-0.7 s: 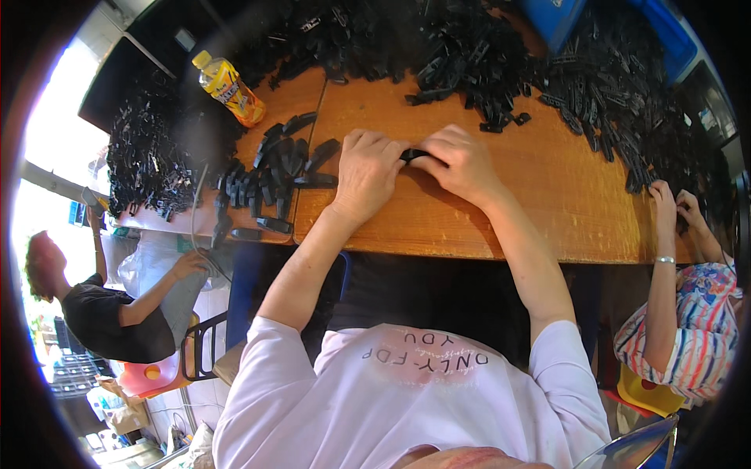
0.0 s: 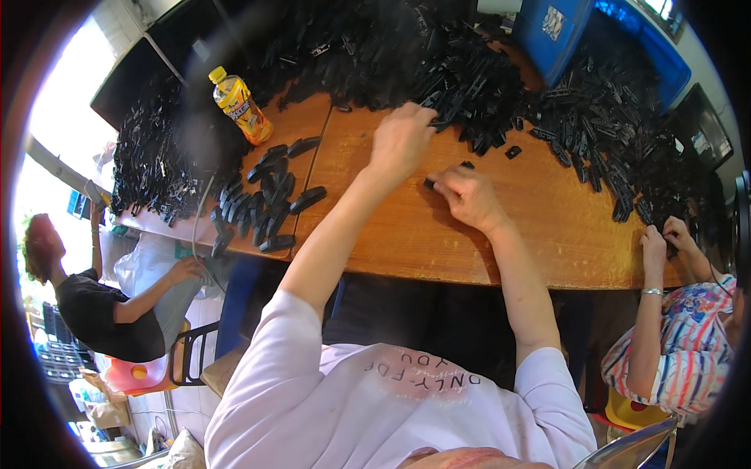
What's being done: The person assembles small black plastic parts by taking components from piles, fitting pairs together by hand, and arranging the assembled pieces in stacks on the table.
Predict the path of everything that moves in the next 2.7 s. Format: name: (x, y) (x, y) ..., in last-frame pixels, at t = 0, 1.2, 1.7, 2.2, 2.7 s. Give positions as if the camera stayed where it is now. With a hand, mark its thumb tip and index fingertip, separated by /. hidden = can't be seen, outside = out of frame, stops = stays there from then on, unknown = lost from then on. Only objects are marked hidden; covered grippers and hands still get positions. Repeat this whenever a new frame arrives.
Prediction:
black plastic clip body: (439, 184) (435, 188) (423, 186) (342, 176) (342, 176)
black plastic clip mating piece: (432, 121) (406, 185) (407, 183) (329, 180) (329, 180)
left hand: (426, 130)/(428, 116) (404, 189)/(410, 177) (404, 189)/(415, 166) (315, 130)/(314, 112) (341, 62)/(318, 59)
right hand: (442, 181)/(438, 174) (425, 194)/(432, 186) (419, 191)/(430, 189) (463, 169)/(468, 158) (459, 167)/(461, 160)

